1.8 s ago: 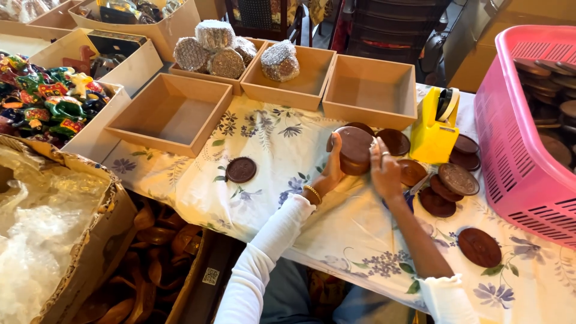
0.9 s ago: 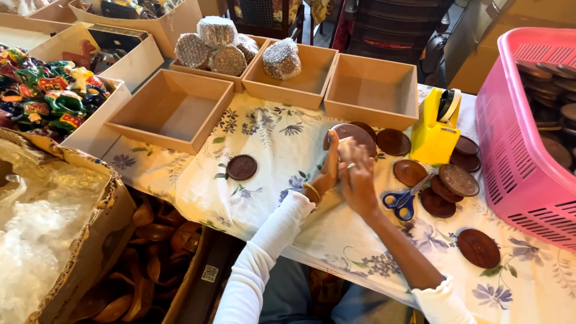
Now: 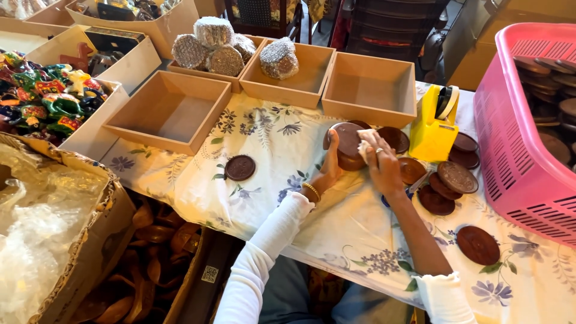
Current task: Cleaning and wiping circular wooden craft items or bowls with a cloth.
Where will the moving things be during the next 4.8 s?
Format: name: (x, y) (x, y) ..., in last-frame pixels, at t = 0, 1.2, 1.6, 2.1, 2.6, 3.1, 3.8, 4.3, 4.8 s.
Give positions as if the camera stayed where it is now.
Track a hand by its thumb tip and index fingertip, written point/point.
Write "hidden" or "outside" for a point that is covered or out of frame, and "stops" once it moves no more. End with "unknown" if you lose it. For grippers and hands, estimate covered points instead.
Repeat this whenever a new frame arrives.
round brown wooden holder: (348, 145) (382, 148) (371, 151) (371, 155) (378, 151) (375, 152) (378, 167) (379, 166) (382, 164)
small white cloth: (364, 147) (351, 153) (390, 129) (364, 137) (358, 145) (391, 130) (390, 153) (391, 154) (351, 173)
left hand: (329, 131)/(354, 130) (372, 180)/(373, 165) (376, 179)/(372, 166) (374, 179)/(367, 171) (376, 177)/(369, 173) (379, 174)/(361, 177) (374, 184)/(373, 178) (373, 181)/(370, 178) (368, 181)/(370, 175)
right hand: (366, 148)/(361, 135) (352, 163)/(346, 145) (396, 140)/(394, 124) (365, 152)/(358, 137) (360, 156)/(358, 140) (397, 148)/(395, 127) (399, 150)/(389, 142) (398, 149)/(388, 144) (359, 165)/(360, 156)

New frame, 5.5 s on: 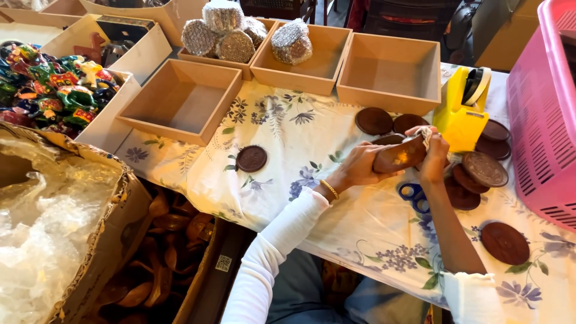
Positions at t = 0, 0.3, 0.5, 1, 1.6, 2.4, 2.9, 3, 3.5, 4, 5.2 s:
round brown wooden holder: (399, 154) (393, 148) (388, 147) (379, 149) (371, 146) (366, 141) (367, 148) (362, 147) (369, 146) (364, 149) (375, 151)
small white cloth: (425, 135) (420, 131) (405, 134) (405, 136) (396, 134) (393, 130) (379, 132) (373, 122) (394, 125) (373, 144) (394, 126)
left hand: (396, 174)/(399, 149) (400, 162)/(384, 126) (399, 155)/(387, 123) (376, 137)/(369, 123) (358, 122)/(356, 127) (348, 118)/(349, 127) (359, 126)/(356, 134) (352, 119)/(351, 131) (352, 119)/(349, 133) (359, 123)/(356, 136) (358, 131)/(357, 135)
right hand: (436, 129)/(413, 133) (434, 123)/(421, 140) (417, 128)/(407, 129) (411, 134)/(396, 134) (404, 132)/(389, 139) (403, 129)/(385, 134) (396, 130)/(391, 126) (380, 139)/(384, 121) (404, 126)/(385, 126) (379, 133)/(376, 125) (401, 124)/(392, 137)

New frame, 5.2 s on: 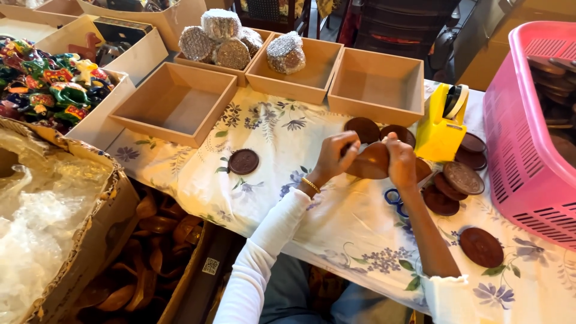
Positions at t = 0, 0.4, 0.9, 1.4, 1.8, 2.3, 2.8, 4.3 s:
round brown wooden holder: (369, 161) (357, 161) (364, 154) (357, 158) (365, 155) (362, 154) (365, 156) (361, 149)
small white cloth: (387, 139) (356, 158) (394, 137) (361, 152) (396, 148) stops
left hand: (354, 141)/(353, 145) (352, 141)/(352, 146) (340, 132)/(340, 149) (349, 138)/(351, 149) (341, 134)/(345, 148) (333, 132)/(341, 137) (336, 133)/(342, 142) (334, 131)/(340, 142)
right hand: (394, 137)/(385, 149) (351, 159)/(358, 142) (398, 140)/(382, 136) (366, 147)/(362, 135) (401, 147)/(387, 141) (405, 149)/(384, 141) (406, 149)/(391, 141) (394, 151)/(381, 143)

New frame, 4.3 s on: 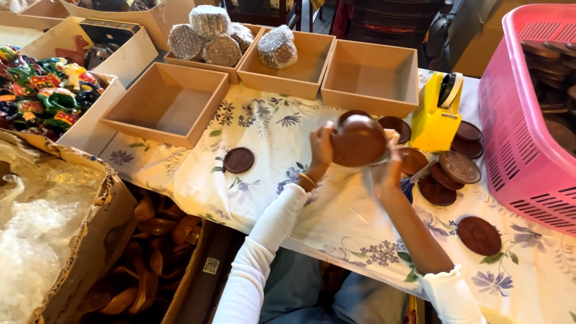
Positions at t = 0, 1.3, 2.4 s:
round brown wooden holder: (358, 141) (372, 152) (377, 154)
small white cloth: (391, 137) (366, 133) (388, 134)
left hand: (331, 124)/(337, 134) (362, 171)/(354, 167) (377, 171)/(361, 169)
right hand: (391, 142)/(378, 134) (361, 146)/(358, 136) (398, 131)/(387, 131)

